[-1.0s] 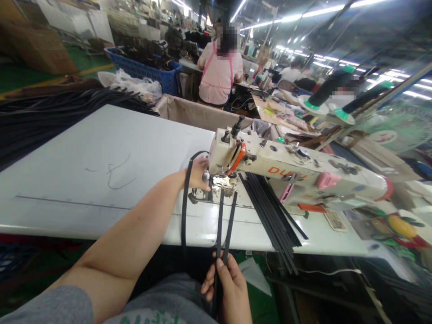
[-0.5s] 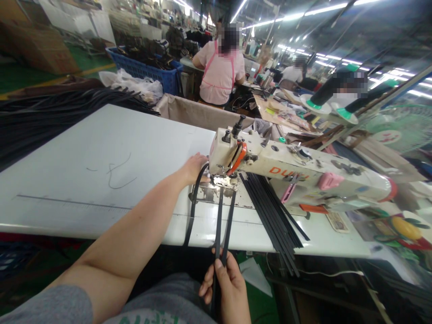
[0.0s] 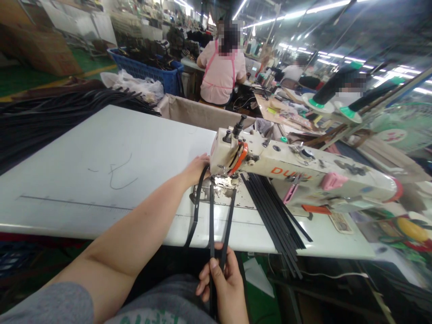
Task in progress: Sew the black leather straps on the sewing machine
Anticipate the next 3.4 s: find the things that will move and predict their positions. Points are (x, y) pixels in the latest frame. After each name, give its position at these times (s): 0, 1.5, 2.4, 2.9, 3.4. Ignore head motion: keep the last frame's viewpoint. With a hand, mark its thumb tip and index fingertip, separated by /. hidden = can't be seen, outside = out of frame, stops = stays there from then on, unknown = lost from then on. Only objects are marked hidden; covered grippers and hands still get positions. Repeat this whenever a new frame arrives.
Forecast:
short black leather strip: (211, 229) (212, 218) (212, 196) hidden hidden
short black leather strip: (227, 234) (230, 231) (221, 236) (220, 236) (216, 234)
left hand: (212, 172)/(215, 172) (207, 185)/(212, 163) (209, 188)/(213, 163) unknown
right hand: (213, 255)/(215, 248) (214, 243)/(217, 251) (222, 251)/(210, 257) (221, 251)/(209, 255) (216, 256)/(210, 251)

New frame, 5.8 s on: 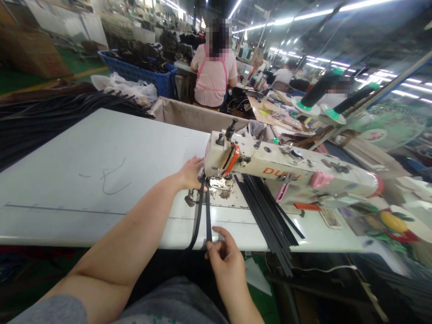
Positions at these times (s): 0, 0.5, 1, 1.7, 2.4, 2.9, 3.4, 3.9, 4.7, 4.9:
long black leather strap: (200, 209) (201, 210) (201, 212) (192, 209) (188, 206) (187, 207) (185, 206) (185, 210) (184, 208) (182, 208)
short black leather strip: (209, 217) (207, 201) hidden hidden hidden hidden hidden hidden hidden hidden
bundle of black leather strips: (267, 215) (263, 204) (260, 204) (261, 203) (261, 202) (259, 199) stops
left hand: (203, 189)/(207, 165) (204, 190)/(208, 165) (204, 190)/(208, 169) (204, 180)/(204, 167) (197, 161)/(201, 158) (200, 161)/(202, 160) (196, 161)/(199, 160) (197, 163)/(199, 162) (190, 164)/(190, 166) (188, 194)/(188, 193)
right hand: (208, 239)/(212, 229) (257, 224)/(269, 213) (254, 220)/(264, 215) (252, 221)/(257, 217) (255, 222)/(256, 219) (257, 216)/(257, 215) (263, 211)/(270, 211) (261, 208)/(270, 207) stops

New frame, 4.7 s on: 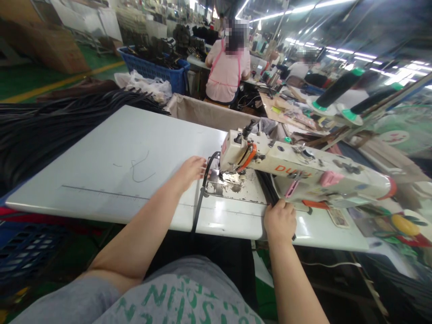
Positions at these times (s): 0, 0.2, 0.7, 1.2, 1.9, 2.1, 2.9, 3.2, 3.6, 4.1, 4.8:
long black leather strap: (200, 198) (200, 197) (178, 199) (180, 205) (182, 205) (185, 207) (197, 214) (200, 216) (212, 222) (211, 226) (204, 233)
bundle of black leather strips: (271, 193) (271, 194) (271, 194) (271, 192) (272, 194) (272, 193) (270, 192) (274, 206) stops
left hand: (206, 159)/(206, 162) (206, 186)/(205, 186) (168, 216)/(170, 213) (173, 227)/(178, 213) (173, 231)/(180, 214) (175, 234)/(182, 216) unknown
right hand: (272, 203)/(278, 203) (272, 203)/(277, 203) (271, 203)/(278, 203) (271, 202)/(278, 203) (271, 202)/(277, 203) (271, 202)/(277, 203) (249, 202)/(253, 195) (210, 225)/(198, 215) (234, 218)/(233, 227) (230, 217)/(230, 227) (212, 237)/(213, 246)

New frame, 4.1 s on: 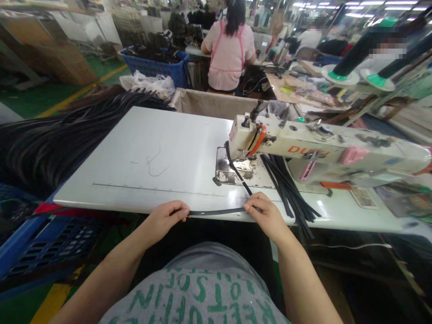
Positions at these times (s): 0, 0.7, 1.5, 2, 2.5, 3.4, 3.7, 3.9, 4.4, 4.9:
long black leather strap: (226, 212) (220, 218) (223, 220) (221, 221) (221, 223) (239, 213) (242, 211) (241, 211) stops
left hand: (189, 210)/(185, 219) (199, 213)/(201, 215) (201, 216)/(201, 222) (199, 212)/(197, 218) (199, 203)/(199, 208) (238, 188)/(239, 191) (240, 188)/(240, 192) (239, 188)/(239, 191) (236, 188)/(237, 191) (229, 194)/(231, 198)
right hand: (244, 203)/(245, 212) (228, 222)/(230, 229) (234, 216)/(240, 230) (232, 222)/(230, 232) (226, 231)/(220, 233) (240, 225)/(236, 224) (242, 224)/(238, 224) (243, 223)/(239, 222) (243, 225)/(239, 224) (245, 227)/(240, 224)

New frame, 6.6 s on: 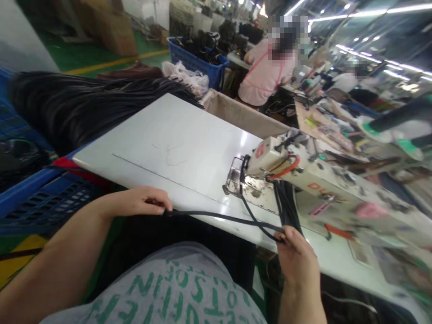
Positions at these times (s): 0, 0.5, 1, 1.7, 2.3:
long black leather strap: (233, 219) (251, 236) (247, 234) (244, 233) (240, 231)
left hand: (168, 212)/(173, 213) (239, 241)/(245, 236) (237, 239)/(234, 235) (229, 230)/(233, 232) (230, 233)/(227, 231)
right hand: (287, 229)/(287, 237) (264, 231)/(261, 239) (257, 230)/(255, 237) (256, 231)/(254, 236) (252, 230)/(250, 234)

